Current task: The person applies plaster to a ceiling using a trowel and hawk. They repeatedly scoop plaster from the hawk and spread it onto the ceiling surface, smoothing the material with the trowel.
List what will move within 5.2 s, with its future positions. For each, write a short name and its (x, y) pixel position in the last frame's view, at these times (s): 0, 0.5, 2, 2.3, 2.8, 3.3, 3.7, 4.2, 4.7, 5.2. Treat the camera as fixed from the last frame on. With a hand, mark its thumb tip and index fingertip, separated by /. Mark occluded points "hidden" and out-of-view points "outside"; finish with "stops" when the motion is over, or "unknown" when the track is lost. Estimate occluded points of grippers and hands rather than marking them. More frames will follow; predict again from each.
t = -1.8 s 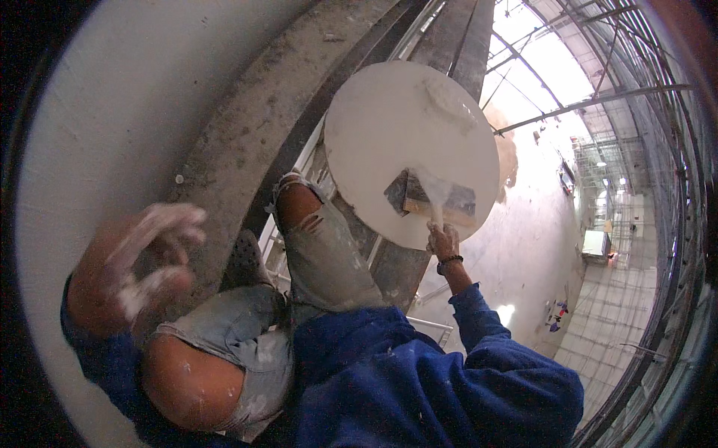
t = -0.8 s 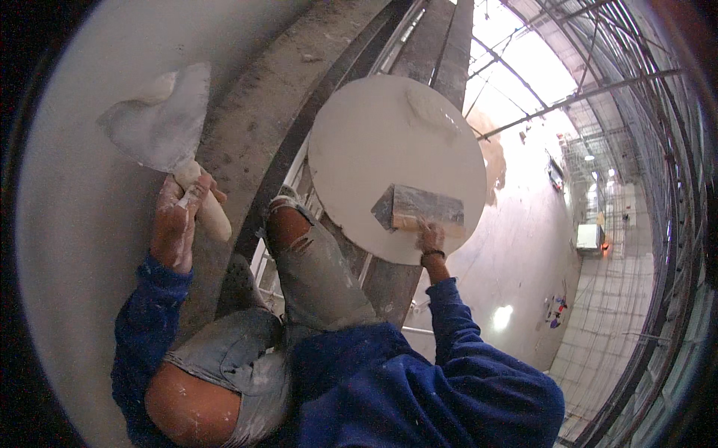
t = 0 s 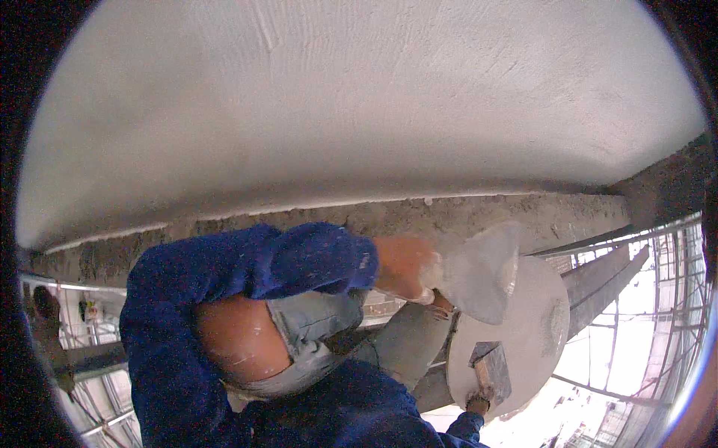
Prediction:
putty knife with pale handle: (469, 274) (450, 261) (423, 194) (430, 208) (432, 231) (467, 238) (464, 245) (456, 227) (451, 228) (473, 238)
wide skimming blade with wooden grip: (492, 374) (495, 378) (527, 342) (529, 339) (533, 372) (507, 351) (548, 347) (545, 323) (531, 326) (525, 322)
small square metal scraper: (480, 352) (480, 352) (480, 352) (480, 352) (480, 352) (480, 352) (480, 352) (480, 352) (494, 350) (510, 345)
left hand: (419, 303)/(426, 288) (412, 284)/(414, 262) (403, 221)/(398, 202) (407, 238)/(403, 220) (409, 239)/(402, 226) (444, 281)/(441, 265) (465, 278)/(464, 269) (448, 255)/(448, 245) (454, 259)/(448, 246) (441, 276)/(449, 270)
right hand: (485, 390)/(484, 383) (474, 398)/(482, 390) (501, 349)/(509, 348) (502, 350)/(515, 348) (540, 356)/(542, 325) (524, 354)/(526, 335) (502, 309)/(511, 291) (486, 307)/(497, 301) (478, 356)/(491, 349) (488, 353)/(507, 338)

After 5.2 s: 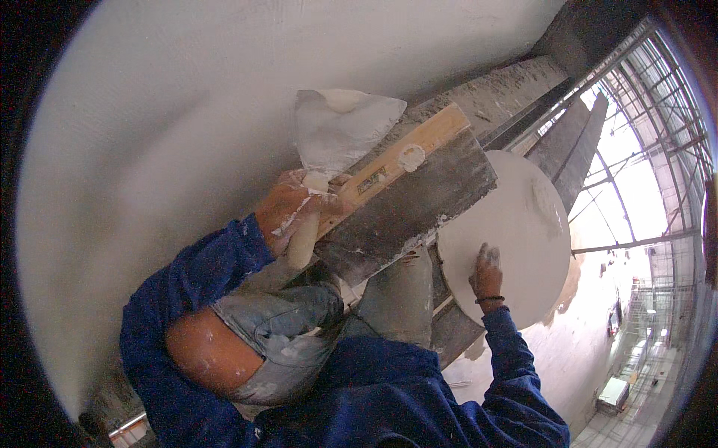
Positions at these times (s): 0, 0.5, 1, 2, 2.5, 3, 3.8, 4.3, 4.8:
putty knife with pale handle: (332, 149) (326, 159) (354, 174) (346, 169) (325, 150) (275, 87) (253, 84) (288, 103) (288, 105)
wide skimming blade with wooden grip: (404, 196) (380, 208) (380, 238) (372, 234) (379, 190) (404, 73) (378, 84) (375, 132) (368, 140)
small square metal scraper: (493, 247) (503, 223) (449, 214) (415, 222) (453, 212) (378, 140) (478, 153) (452, 123) (441, 117)
left hand: (321, 214)/(330, 202) (338, 216)/(333, 198) (349, 228)/(347, 211) (337, 234)/(335, 224) (324, 208)/(319, 191) (308, 161)/(312, 148) (307, 144)/(295, 134) (319, 166)/(307, 160) (315, 171)/(307, 161)
right hand: (478, 270)/(488, 242) (515, 223)/(510, 218) (462, 210)/(466, 201) (434, 211)/(438, 200) (472, 218)/(462, 202) (383, 184)/(363, 167) (486, 190)/(483, 160) (443, 145)/(437, 136) (444, 141)/(440, 130)

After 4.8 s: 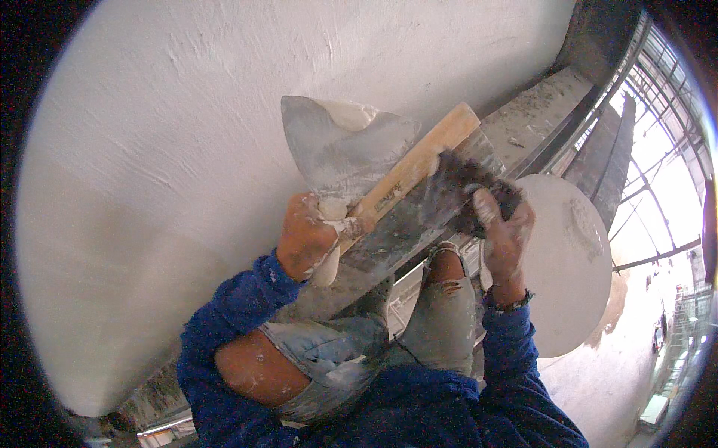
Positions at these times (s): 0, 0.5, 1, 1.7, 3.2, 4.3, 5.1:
putty knife with pale handle: (341, 164) (340, 164) (328, 163) (318, 155) (314, 156) (302, 164) (294, 160)
wide skimming blade with wooden grip: (413, 193) (408, 192) (401, 193) (388, 189) (398, 187) (386, 180) (382, 175)
small square metal scraper: (466, 194) (463, 192) (448, 201) (439, 197) (519, 180) (392, 265) (408, 261)
left hand: (369, 223)/(361, 211) (369, 222)/(360, 212) (360, 221)/(351, 209) (353, 221)/(341, 209) (345, 218)/(336, 206) (335, 215)/(322, 213) (324, 212)/(316, 207)
right hand: (478, 192)/(475, 179) (472, 184)/(467, 173) (452, 191)/(450, 181) (444, 182)/(444, 176) (525, 175)/(526, 167) (414, 261)/(408, 244) (427, 248)/(427, 236)

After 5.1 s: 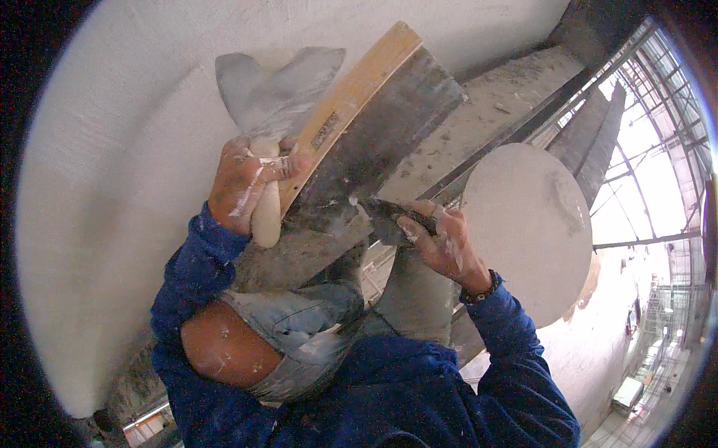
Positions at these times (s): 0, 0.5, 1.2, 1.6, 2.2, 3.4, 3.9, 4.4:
putty knife with pale handle: (271, 108) (259, 95) (250, 89) (252, 91) (241, 90) (209, 112) (287, 91) (269, 34)
wide skimming blade with wooden grip: (368, 125) (359, 115) (355, 115) (356, 120) (352, 99) (322, 121) (370, 98) (145, 174)
small square metal scraper: (393, 221) (440, 176) (424, 197) (396, 197) (381, 177) (453, 231) (437, 245) (373, 294)
left hand: (302, 164)/(294, 160) (297, 149)/(288, 152) (289, 153)/(279, 148) (291, 167)/(279, 150) (290, 151)/(281, 138) (223, 171)/(212, 148) (280, 142)/(290, 127) (273, 148)/(291, 135)
right hand: (413, 207)/(413, 194) (425, 190)/(426, 173) (430, 202)/(430, 187) (397, 214)/(399, 194) (395, 189)/(401, 176) (471, 228)/(455, 217) (459, 227)/(432, 219) (391, 259)/(358, 255)

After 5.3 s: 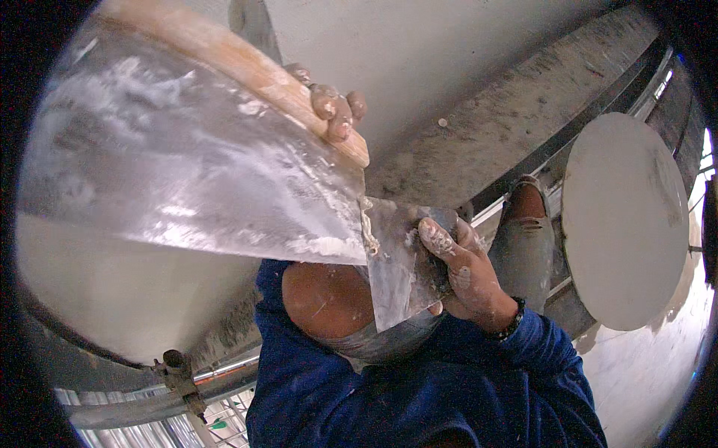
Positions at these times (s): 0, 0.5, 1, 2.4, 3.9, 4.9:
putty knife with pale handle: (257, 30) (278, 17) (297, 13) (349, 9) (379, 27) (314, 34)
wide skimming blade with wooden grip: (202, 151) (227, 106) (248, 98) (276, 53) (307, 26) (249, 126)
small square metal scraper: (406, 258) (399, 246) (398, 236) (383, 164) (311, 150) (399, 225)
left hand: (305, 135)/(331, 122) (296, 104)/(325, 93) (301, 127)/(333, 114) (341, 98)/(374, 101) (315, 104)/(350, 100) (306, 132)/(343, 126)
right hand: (428, 218)/(410, 221) (421, 208)/(411, 219) (419, 200)/(403, 201) (423, 123)/(408, 122) (372, 50)/(346, 74) (425, 192)/(412, 201)

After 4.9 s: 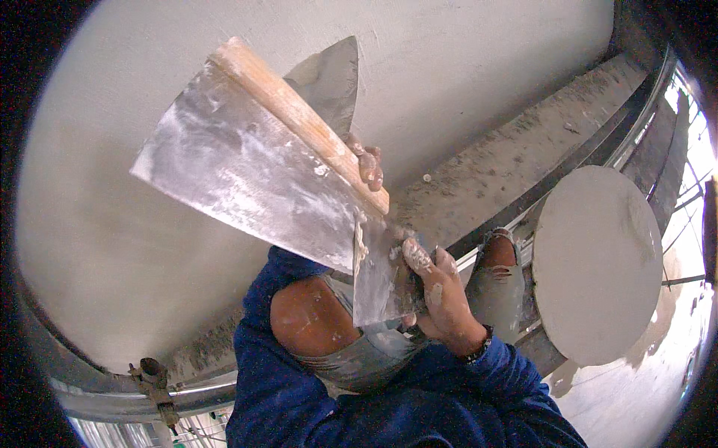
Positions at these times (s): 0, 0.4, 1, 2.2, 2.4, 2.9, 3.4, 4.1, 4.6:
putty knife with pale handle: (332, 90) (357, 105) (382, 113) (347, 111) (264, 114) (321, 112) (375, 131) (405, 151) (309, 120)
wide skimming blade with wooden grip: (264, 162) (274, 184) (303, 187) (295, 167) (370, 115) (433, 140) (441, 184) (434, 213) (435, 217)
small square metal scraper: (386, 267) (380, 248) (382, 241) (391, 247) (478, 233) (511, 241) (529, 264) (528, 255) (536, 184)
left hand: (313, 177)/(344, 176) (315, 178)/(345, 176) (267, 167)/(297, 161) (311, 144)/(339, 148) (308, 141)/(320, 140) (356, 143)/(354, 143) (393, 169)/(385, 168) (413, 185)/(403, 172) (317, 163)/(329, 152)
right hand: (410, 240)/(398, 247) (406, 221)/(401, 219) (408, 210)/(405, 206) (438, 208)/(418, 200) (512, 219)/(493, 206) (523, 250)/(523, 234) (548, 266)/(542, 257) (543, 260)/(541, 248) (536, 188)/(544, 170)

